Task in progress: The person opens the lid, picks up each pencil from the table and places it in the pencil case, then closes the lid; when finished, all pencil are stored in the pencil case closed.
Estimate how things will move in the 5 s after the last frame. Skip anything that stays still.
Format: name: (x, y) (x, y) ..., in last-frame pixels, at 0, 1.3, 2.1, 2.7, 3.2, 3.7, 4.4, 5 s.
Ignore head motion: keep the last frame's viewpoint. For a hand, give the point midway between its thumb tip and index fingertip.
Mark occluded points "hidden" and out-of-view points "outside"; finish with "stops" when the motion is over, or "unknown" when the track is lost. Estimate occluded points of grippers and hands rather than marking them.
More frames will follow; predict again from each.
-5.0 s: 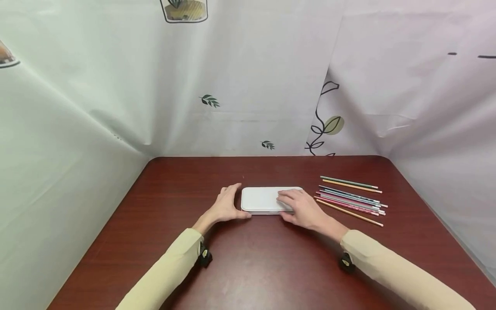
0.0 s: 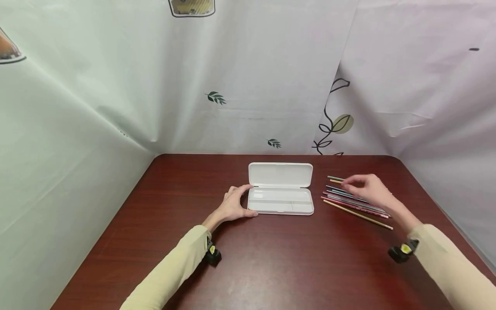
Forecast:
yellow pencil: (357, 214) (357, 214) (330, 201) (298, 195) (283, 196) (280, 197) stops
right hand: (344, 188) (374, 224) (346, 208) (311, 199) (296, 199) (292, 199) (304, 193) (363, 209)

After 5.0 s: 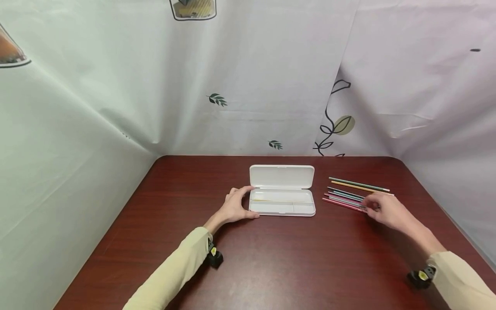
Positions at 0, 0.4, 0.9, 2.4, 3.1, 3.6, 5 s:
red pencil: (357, 208) (357, 208) (356, 208) (325, 198) (292, 195) (284, 196) (281, 200)
right hand: (364, 210) (374, 218) (374, 218) (344, 205) (309, 200) (300, 200) (310, 196)

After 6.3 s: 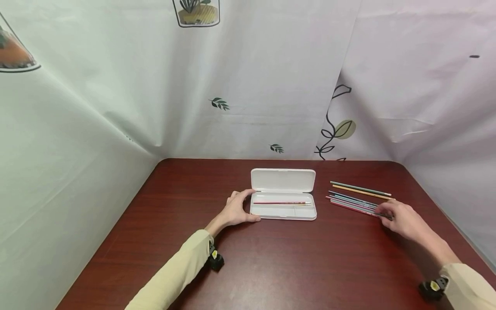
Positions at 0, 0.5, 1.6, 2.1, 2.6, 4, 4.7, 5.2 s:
red pencil: (361, 210) (362, 211) (359, 209) (343, 204) (315, 201) (283, 202) stops
right hand: (379, 220) (379, 221) (377, 219) (358, 212) (331, 206) (296, 204) (307, 199) (358, 207)

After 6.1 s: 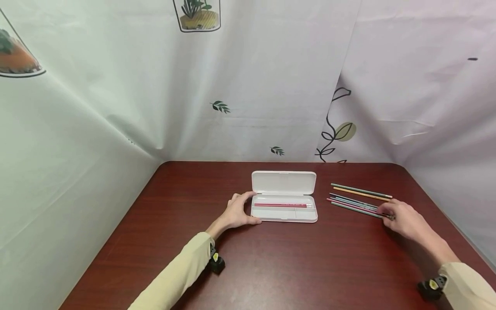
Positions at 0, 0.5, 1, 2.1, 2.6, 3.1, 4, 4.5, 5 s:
gray-green pencil: (364, 212) (365, 212) (364, 213) (339, 205) (317, 202) (301, 200) (284, 200) stops
right hand: (382, 220) (382, 221) (382, 222) (352, 213) (334, 208) (318, 206) (300, 204) (296, 203) (296, 203)

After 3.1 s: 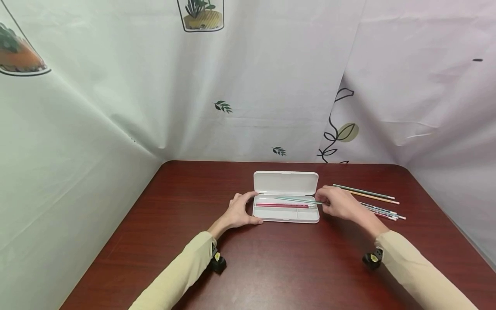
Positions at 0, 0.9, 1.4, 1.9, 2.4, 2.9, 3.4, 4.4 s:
gray-green pencil: (303, 201) (286, 200) stops
right hand: (320, 206) (302, 204) (298, 203) (297, 204) (329, 201) (374, 215) (383, 219) (382, 220)

